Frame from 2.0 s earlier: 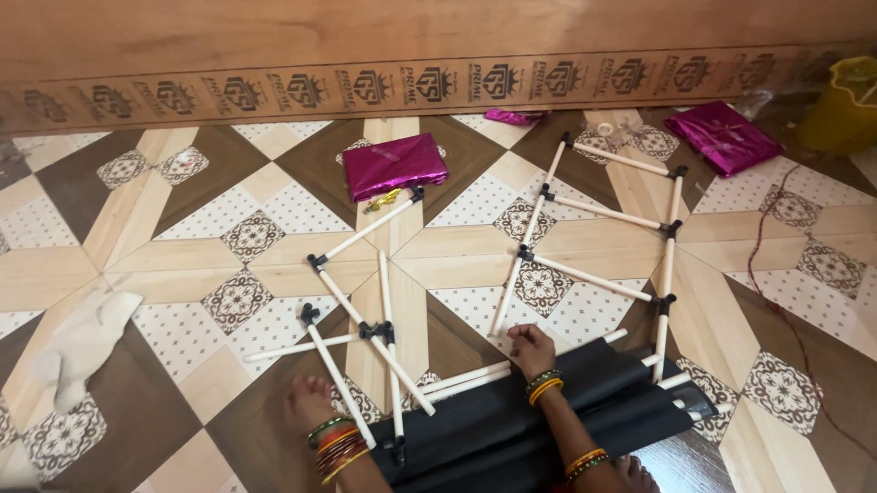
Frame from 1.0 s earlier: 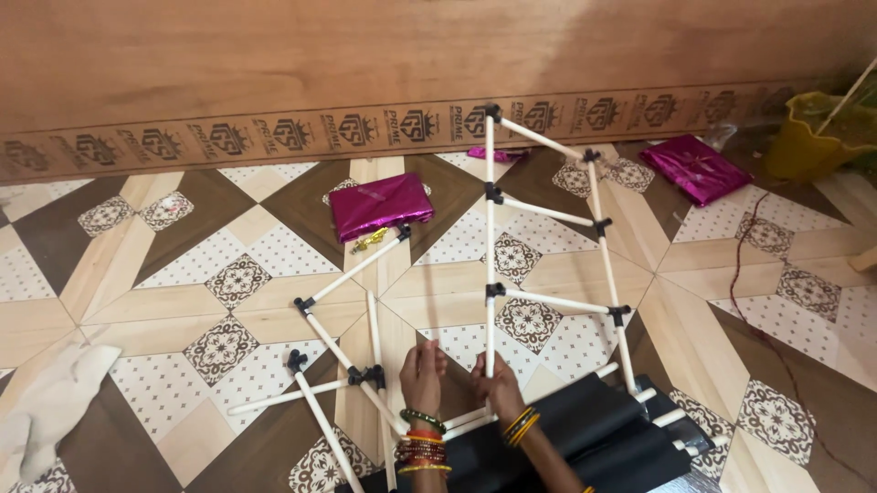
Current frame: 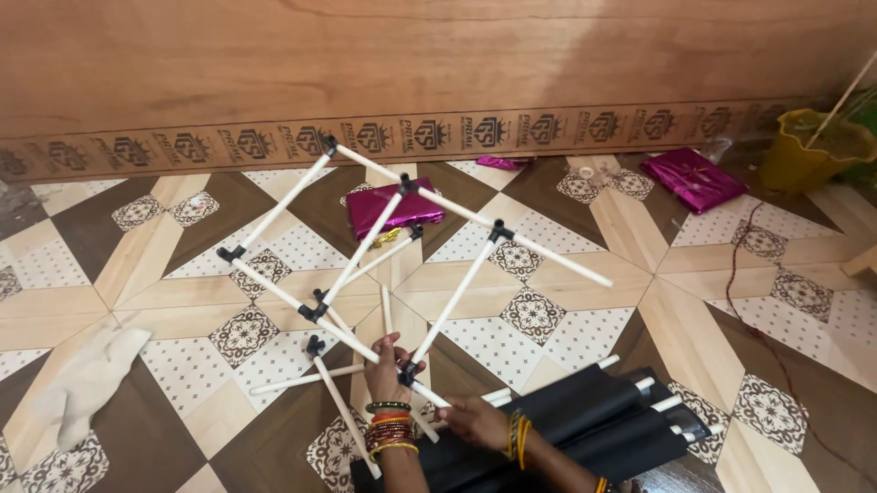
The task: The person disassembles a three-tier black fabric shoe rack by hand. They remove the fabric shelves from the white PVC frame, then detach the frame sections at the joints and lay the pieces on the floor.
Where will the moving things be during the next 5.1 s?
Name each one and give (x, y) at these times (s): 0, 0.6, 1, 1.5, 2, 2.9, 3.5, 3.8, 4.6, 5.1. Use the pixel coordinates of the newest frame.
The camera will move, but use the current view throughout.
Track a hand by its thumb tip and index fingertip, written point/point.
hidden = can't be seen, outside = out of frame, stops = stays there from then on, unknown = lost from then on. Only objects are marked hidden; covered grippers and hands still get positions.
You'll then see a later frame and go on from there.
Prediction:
white PVC ladder frame with black joints: (359, 252) (343, 267) (383, 263) (389, 279) (384, 284) (359, 268) (364, 266) (353, 260) (320, 275) (391, 271)
short white PVC rod: (433, 397) (522, 353) (564, 310) (553, 323) (551, 326) (555, 332) (555, 323) (553, 323) (564, 333) (559, 373)
short white PVC rod: (562, 260) (529, 268) (544, 299) (533, 311) (533, 317) (531, 316) (537, 311) (533, 315) (571, 329) (565, 368)
U-shaped white PVC section with black joints: (454, 303) (439, 308) (462, 336) (458, 345) (454, 350) (439, 345) (447, 341) (438, 343) (417, 328) (470, 333)
left hand: (387, 339)/(399, 337) (373, 346)/(386, 347) (387, 356)/(399, 358) (383, 363)/(394, 368) (376, 365)/(388, 368) (356, 370)/(367, 368) (361, 368)/(372, 366) (352, 366)/(363, 363) (345, 370)/(354, 367) (400, 357)/(407, 356)
right hand: (442, 410)/(443, 415) (499, 356)/(499, 356) (547, 301)/(548, 299) (537, 314)/(546, 318) (528, 319)/(536, 327) (524, 311)/(524, 320) (530, 304)/(533, 304) (529, 310)/(526, 315) (537, 329)/(551, 323) (538, 378)/(533, 363)

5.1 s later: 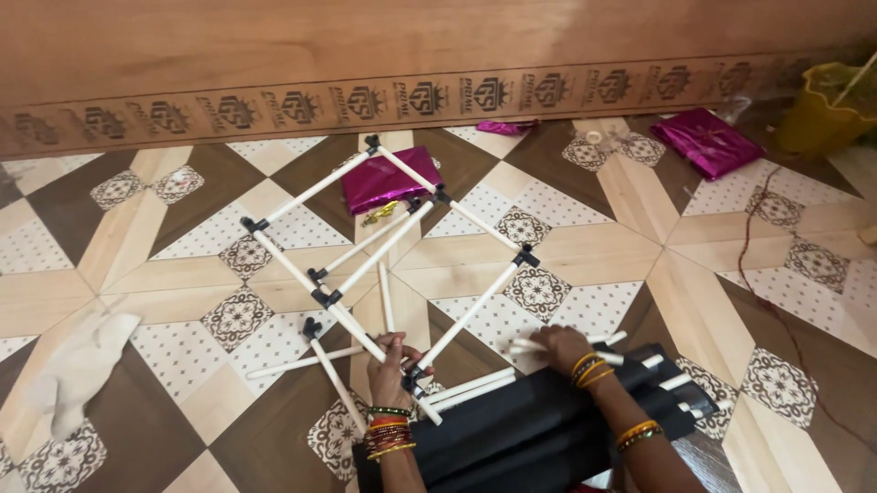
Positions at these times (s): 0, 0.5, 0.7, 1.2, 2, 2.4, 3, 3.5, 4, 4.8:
white PVC ladder frame with black joints: (384, 249) (464, 253) (478, 261) (463, 266) (457, 273) (448, 286) (422, 289) (405, 287) (399, 298) (415, 305)
short white PVC rod: (562, 351) (614, 334) (610, 341) (616, 336) stops
short white PVC rod: (567, 345) (615, 329) (613, 333) stops
U-shaped white PVC section with black joints: (469, 314) (539, 323) (551, 329) (534, 332) (529, 343) (536, 334) (510, 341) (497, 340) (495, 336) (519, 325)
left hand: (396, 339)/(404, 337) (467, 332)/(471, 334) (480, 334)/(486, 336) (454, 339)/(474, 340) (429, 337)/(440, 331) (397, 336)/(412, 325) (373, 333)/(389, 320) (363, 340)/(376, 322) (354, 352)/(370, 336) (372, 349)/(401, 344)
right hand: (539, 354)/(534, 339) (588, 341)/(583, 329) (581, 353)/(576, 337) (534, 326)/(536, 350) (474, 376)/(473, 389) (494, 382)/(496, 394) (468, 387)/(475, 396) (467, 379)/(476, 406) (484, 365)/(465, 398) (472, 366)/(475, 360)

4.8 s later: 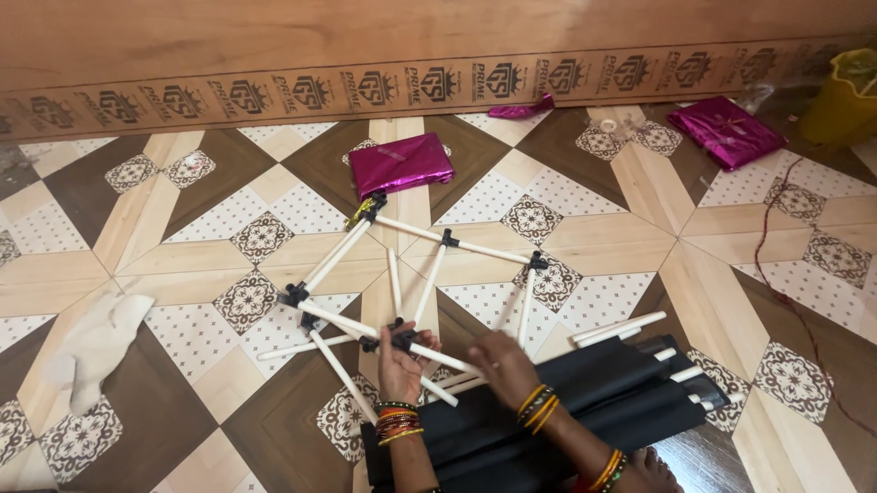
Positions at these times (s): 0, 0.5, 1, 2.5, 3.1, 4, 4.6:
white PVC ladder frame with black joints: (422, 290) (412, 295) (405, 292) (390, 270) (392, 268) (401, 266) (389, 281)
U-shaped white PVC section with black joints: (526, 312) (547, 341) (545, 328) (537, 309) (551, 326) (562, 375) (562, 375)
left hand: (379, 332)/(408, 328) (391, 335)/(424, 352) (385, 325)/(415, 341) (466, 249)/(466, 260) (467, 255)/(471, 242) (372, 222)/(340, 224) (381, 179)/(355, 202)
right hand: (479, 352)/(481, 346) (444, 381)/(436, 370) (462, 382)/(452, 358) (487, 259)/(483, 252) (506, 266)/(501, 254) (476, 231)/(475, 215) (467, 240)/(462, 222)

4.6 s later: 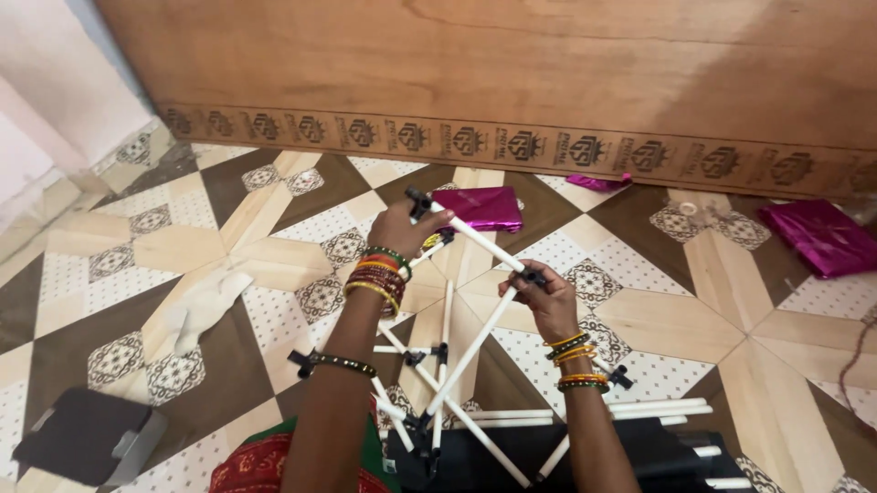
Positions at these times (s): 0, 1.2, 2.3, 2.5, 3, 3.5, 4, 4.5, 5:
white PVC ladder frame with black joints: (441, 304) (434, 310) (371, 354) (374, 354) (382, 355) (388, 359) (387, 365) (390, 362) (395, 352)
left hand: (452, 216)/(427, 231) (465, 250)/(431, 235) (456, 273)/(469, 303) (453, 272)/(467, 300) (448, 272)/(464, 298) (476, 272)/(479, 299) (447, 276)/(461, 305) (442, 273)/(456, 289) (442, 265)/(456, 300)
right hand: (518, 283)/(516, 267) (520, 294)/(525, 298) (485, 342)/(486, 342) (489, 342)/(489, 332) (488, 341)/(490, 326) (491, 343)/(503, 347) (489, 352)/(497, 340) (490, 348)/(499, 340) (489, 342)/(501, 345)

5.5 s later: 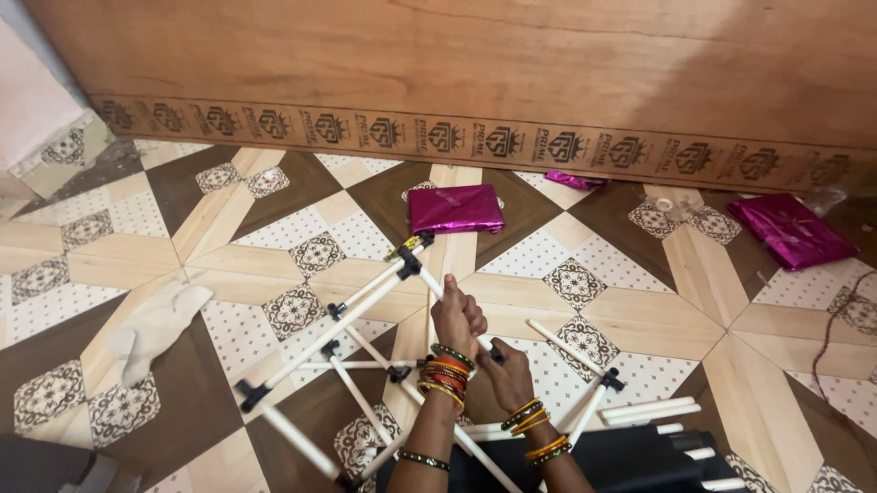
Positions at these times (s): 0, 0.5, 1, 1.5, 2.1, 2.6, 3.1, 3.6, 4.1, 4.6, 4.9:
white PVC ladder frame with black joints: (373, 370) (374, 368) (376, 376) (423, 363) (447, 362) (446, 334) (461, 310) (461, 304) (459, 299) (458, 297) (461, 292)
left hand: (445, 271)/(454, 309) (451, 266)/(460, 304) (455, 271)/(458, 289) (491, 322)/(475, 334) (379, 371)/(380, 385) (392, 355)/(400, 360) (385, 333)/(413, 344) (378, 331)/(408, 350) (370, 333)/(399, 351) stops
right hand: (481, 351)/(489, 359) (489, 353)/(488, 352) (494, 352)/(493, 365) (519, 370)/(515, 380) (535, 344)/(549, 344) (479, 361)/(478, 381) (445, 385)/(439, 390) (439, 392)/(444, 386) (449, 377)/(441, 386) (443, 396)/(440, 381) (447, 390)/(438, 378)

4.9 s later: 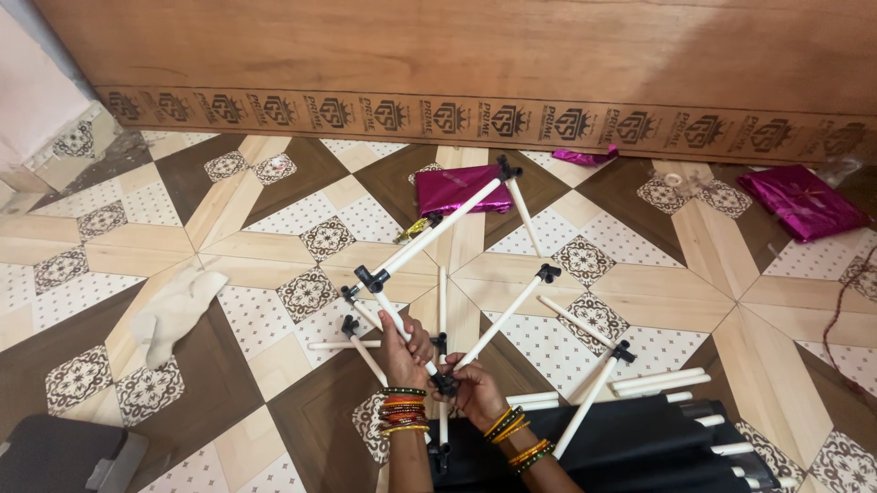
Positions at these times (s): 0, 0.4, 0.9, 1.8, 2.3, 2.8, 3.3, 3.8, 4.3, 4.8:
white PVC ladder frame with black joints: (469, 275) (474, 270) (472, 268) (464, 266) (471, 262) (483, 271) (463, 264) (450, 269) (457, 266) (461, 265)
left hand: (377, 314)/(407, 332) (378, 311)/(409, 331) (374, 311)/(406, 330) (369, 309)/(400, 325) (358, 315)/(392, 331) (370, 313)/(404, 332) (355, 316)/(391, 328) (351, 322)/(386, 333) (354, 322)/(392, 333) (358, 320)/(394, 333)

